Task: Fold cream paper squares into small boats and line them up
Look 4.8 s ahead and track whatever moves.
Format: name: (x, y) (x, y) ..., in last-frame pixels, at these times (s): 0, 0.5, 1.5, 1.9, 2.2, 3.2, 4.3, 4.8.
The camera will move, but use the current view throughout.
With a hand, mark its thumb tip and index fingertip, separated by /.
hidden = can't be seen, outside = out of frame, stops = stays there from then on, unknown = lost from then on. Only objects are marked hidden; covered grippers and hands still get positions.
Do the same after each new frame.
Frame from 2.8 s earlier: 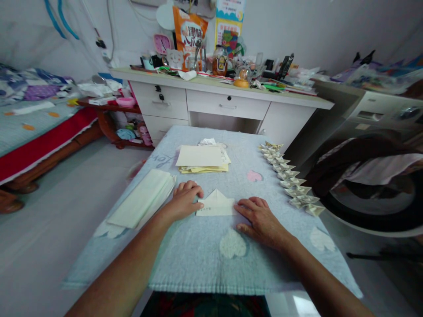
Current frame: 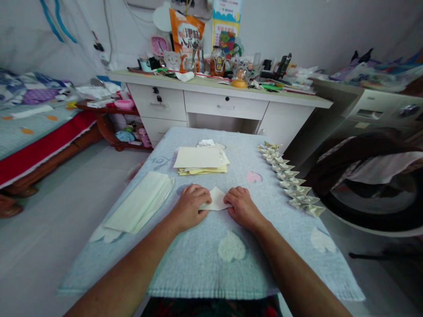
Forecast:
left hand: (206, 210)/(211, 206) (206, 206)/(209, 210) (207, 202)/(206, 206) (207, 203)/(205, 206) (207, 204)/(205, 206) (205, 199)/(200, 204) (204, 199)/(199, 202) (204, 201)/(210, 203)
right hand: (232, 207)/(225, 206) (233, 205)/(231, 205) (232, 199)/(233, 201) (239, 204)/(236, 203) (234, 207)/(231, 202) (233, 197)/(233, 201) (234, 198)/(234, 201) (225, 199)/(224, 202)

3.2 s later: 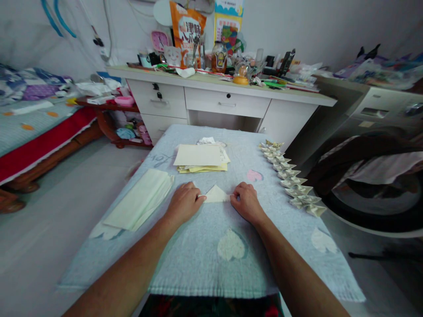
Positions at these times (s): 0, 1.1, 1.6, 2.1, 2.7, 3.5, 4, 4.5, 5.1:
left hand: (205, 197)/(200, 202) (204, 197)/(199, 200) (204, 199)/(210, 202) (211, 200)/(209, 200) (205, 199)/(205, 199) (200, 199)/(203, 199) (194, 198)/(202, 198) stops
right hand: (234, 196)/(234, 200) (234, 196)/(234, 199) (225, 197)/(224, 201) (215, 198)/(222, 196) (215, 198)/(222, 196) (238, 194)/(237, 189) (209, 214)/(205, 205) (213, 218)/(211, 205) (236, 212)/(234, 206)

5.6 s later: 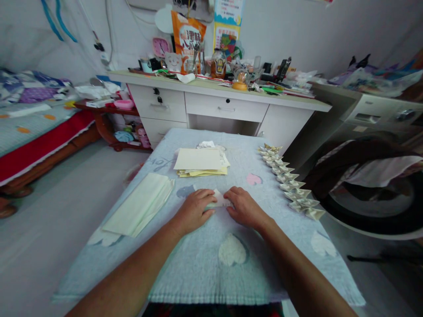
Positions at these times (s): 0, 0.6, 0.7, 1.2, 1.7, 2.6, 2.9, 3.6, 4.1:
folded cream paper: (219, 199) (220, 200) (220, 199) (219, 195) (222, 196) (222, 198) (223, 204) (223, 209) (223, 211)
left hand: (213, 210)/(218, 203) (213, 207)/(219, 198) (214, 205)/(219, 198) (217, 201)/(217, 191) (219, 206)/(222, 195) (215, 200)/(223, 195) (218, 202)/(225, 200) (220, 205)/(219, 212) (221, 206)/(221, 210)
right hand: (229, 207)/(224, 200) (230, 207)/(223, 199) (229, 205)/(224, 193) (220, 203)/(223, 201) (220, 203)/(220, 197) (224, 200)/(230, 195) (227, 199)/(228, 201) stops

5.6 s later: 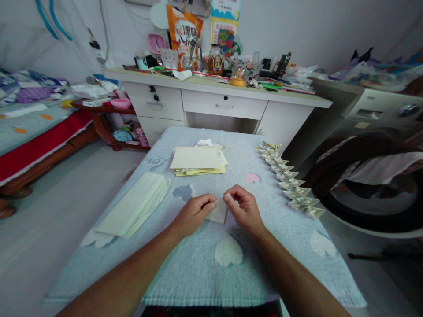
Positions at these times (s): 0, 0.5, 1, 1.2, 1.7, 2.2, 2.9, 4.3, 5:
folded cream paper: (219, 210) (218, 211) (218, 211) (218, 207) (217, 206) (212, 191) (211, 193) (211, 200) (211, 201)
left hand: (216, 204)/(216, 211) (216, 204)/(215, 211) (216, 203)/(216, 209) (214, 200)/(215, 206) (216, 202)/(216, 198) (210, 195)/(209, 192) (208, 196)/(209, 195) (208, 206)/(210, 201) (206, 202)/(205, 204)
right hand: (226, 198)/(226, 201) (226, 197)/(227, 202) (225, 197)/(226, 201) (220, 203)/(223, 198) (221, 198)/(224, 197) (217, 207)/(221, 199) (213, 212)/(218, 203) (215, 203)/(213, 197) (217, 200)/(216, 200)

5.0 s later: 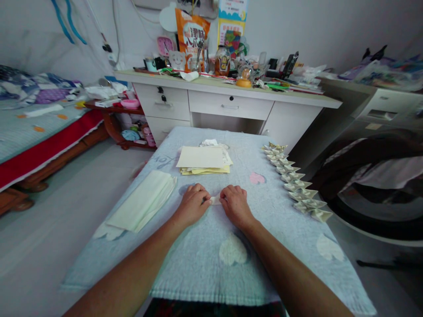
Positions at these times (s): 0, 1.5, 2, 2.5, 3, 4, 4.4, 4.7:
left hand: (211, 201)/(210, 203) (210, 200)/(207, 199) (209, 202)/(207, 199) (205, 202)/(208, 198) (216, 208)/(221, 200) (215, 196)/(215, 195) stops
right hand: (222, 199)/(221, 199) (215, 202)/(219, 198) (217, 202)/(219, 195) (233, 199)/(232, 188) (231, 205)/(227, 198) (226, 199)/(224, 201) stops

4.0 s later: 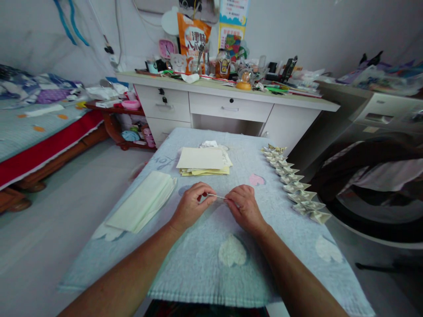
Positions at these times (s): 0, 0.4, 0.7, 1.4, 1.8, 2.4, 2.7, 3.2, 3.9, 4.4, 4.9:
folded cream paper: (219, 197) (219, 198) (219, 199) (219, 203) (217, 203) (215, 203) (215, 203) (213, 198) (217, 211) (219, 217) (222, 200)
left hand: (215, 197)/(215, 196) (213, 195)/(215, 196) (213, 195)/(216, 196) (212, 196)/(214, 196) (213, 195)/(212, 186) (217, 199)/(215, 198) (213, 193)/(213, 197) (203, 184)/(204, 187) (216, 195)/(215, 196) (216, 196)/(215, 201) (219, 201)/(216, 193)
right hand: (226, 200)/(224, 202) (226, 201)/(225, 204) (225, 202)/(225, 205) (224, 203)/(226, 207) (223, 203)/(226, 210) (221, 203)/(223, 210) (221, 204)/(224, 210) (225, 201)/(227, 209) (218, 207)/(220, 208) (218, 206)/(222, 213) (222, 201)/(223, 204)

